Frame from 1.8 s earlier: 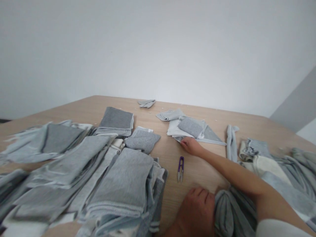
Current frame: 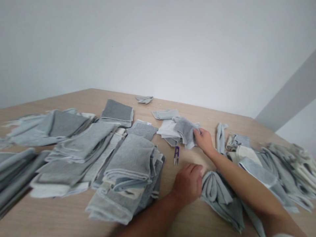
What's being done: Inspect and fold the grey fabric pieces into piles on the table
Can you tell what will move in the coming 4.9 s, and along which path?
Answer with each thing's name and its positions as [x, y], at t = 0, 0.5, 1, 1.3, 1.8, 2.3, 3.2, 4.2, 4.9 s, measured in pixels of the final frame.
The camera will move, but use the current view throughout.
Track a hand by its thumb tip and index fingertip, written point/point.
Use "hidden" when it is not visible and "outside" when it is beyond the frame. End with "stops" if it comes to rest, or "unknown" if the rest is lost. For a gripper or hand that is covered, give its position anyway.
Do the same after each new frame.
folded grey fabric square: [187, 132] [200, 149] [198, 167] [198, 170] [196, 170] [197, 164] [203, 161] [299, 135] [271, 162]
left hand: [200, 178]/[204, 172] [185, 159]/[189, 160] [183, 156]/[192, 156] [192, 164]/[194, 160] [189, 160]/[186, 157] [197, 166]/[194, 157] [201, 171]/[199, 166] [204, 174]/[201, 172] [203, 174]/[201, 172]
right hand: [194, 130]/[195, 138] [206, 160]/[202, 158] [205, 167]/[200, 166] [204, 169]/[199, 168] [197, 167]/[193, 166] [197, 156]/[193, 160] [206, 155]/[200, 158] [295, 130]/[283, 133] [251, 149]/[251, 149]

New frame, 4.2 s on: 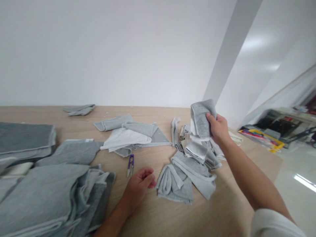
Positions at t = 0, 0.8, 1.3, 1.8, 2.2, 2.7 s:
folded grey fabric square: [203, 118] [195, 143] stops
grey fabric piece with curled edges: [175, 132] [175, 132] [175, 132] [174, 132] [167, 145] [150, 176]
left hand: [155, 175]/[154, 174] [154, 175]/[154, 174] [155, 177]/[154, 175] [154, 177]/[154, 175] [138, 158]/[145, 158] [138, 165]/[143, 157]
right hand: [205, 115]/[202, 118] [191, 136]/[192, 135] [171, 140]/[173, 137] [171, 127]/[174, 125] [169, 138]/[169, 142] [154, 181]/[160, 182]

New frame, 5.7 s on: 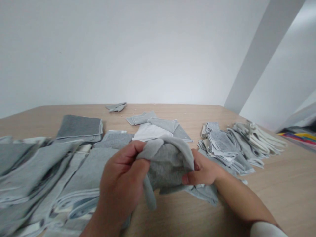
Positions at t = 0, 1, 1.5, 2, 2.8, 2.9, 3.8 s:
grey fabric piece with curled edges: [166, 165] [170, 170] [178, 175] [161, 162] [163, 166] [157, 169] [153, 175]
left hand: [151, 155]/[153, 154] [148, 155]/[158, 153] [156, 164]/[157, 139] [140, 158]/[143, 161] [146, 156]/[150, 152] unknown
right hand: [179, 183]/[180, 182] [186, 186]/[198, 192] [181, 192]/[189, 208] [180, 160]/[179, 163] [183, 152]/[178, 154] [182, 155]/[173, 150] [187, 144]/[189, 153]

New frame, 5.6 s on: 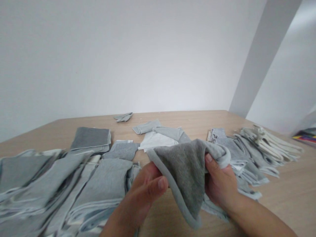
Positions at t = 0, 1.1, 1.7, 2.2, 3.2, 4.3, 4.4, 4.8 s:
grey fabric piece with curled edges: [187, 174] [174, 175] [165, 168] [162, 182] [163, 183] [191, 194] [193, 195] [185, 180]
left hand: [168, 178]/[184, 161] [155, 158]/[150, 150] [131, 155]/[133, 155] [112, 153]/[132, 140] [129, 159]/[123, 159] [182, 192]/[181, 173] [180, 192]/[182, 186] [157, 183]/[158, 187]
right hand: [204, 155]/[202, 148] [190, 178]/[186, 166] [202, 161]/[199, 156] [213, 158]/[200, 151] [204, 158]/[207, 163] [190, 168]/[198, 167] [193, 168]/[200, 167] [205, 144]/[213, 145]

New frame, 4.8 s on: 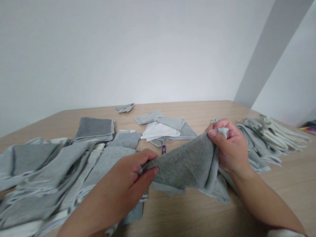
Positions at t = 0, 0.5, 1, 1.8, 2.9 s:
grey fabric piece with curled edges: [185, 166] [171, 160] [163, 156] [168, 155] [159, 154]
left hand: [158, 168]/[159, 172] [130, 151]/[130, 143] [117, 149]/[112, 143] [123, 153]/[121, 150] [110, 146]/[103, 142]
right hand: [207, 131]/[216, 132] [207, 127]/[212, 127] [209, 127]/[212, 125] [210, 124]/[215, 121] [210, 127]/[213, 120]

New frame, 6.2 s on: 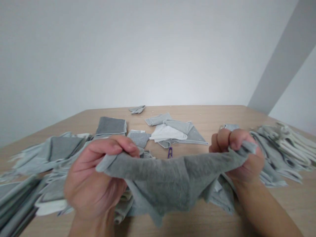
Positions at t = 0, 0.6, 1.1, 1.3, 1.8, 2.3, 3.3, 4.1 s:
grey fabric piece with curled edges: [173, 180] [184, 198] [179, 191] [180, 195] [184, 191] [196, 171] [194, 169] [185, 170]
left hand: [124, 157]/[119, 154] [176, 163]/[178, 162] [179, 167]/[178, 166] [180, 167]/[178, 165] [178, 168]/[171, 166] [189, 184]/[191, 173] [192, 183]/[190, 167] [177, 173]/[176, 184]
right hand: [237, 147]/[236, 152] [191, 174]/[186, 168] [183, 175]/[182, 171] [182, 175]/[179, 160] [190, 167]/[188, 164] [197, 152]/[196, 151] [194, 150]/[195, 153] [186, 160]/[189, 157]

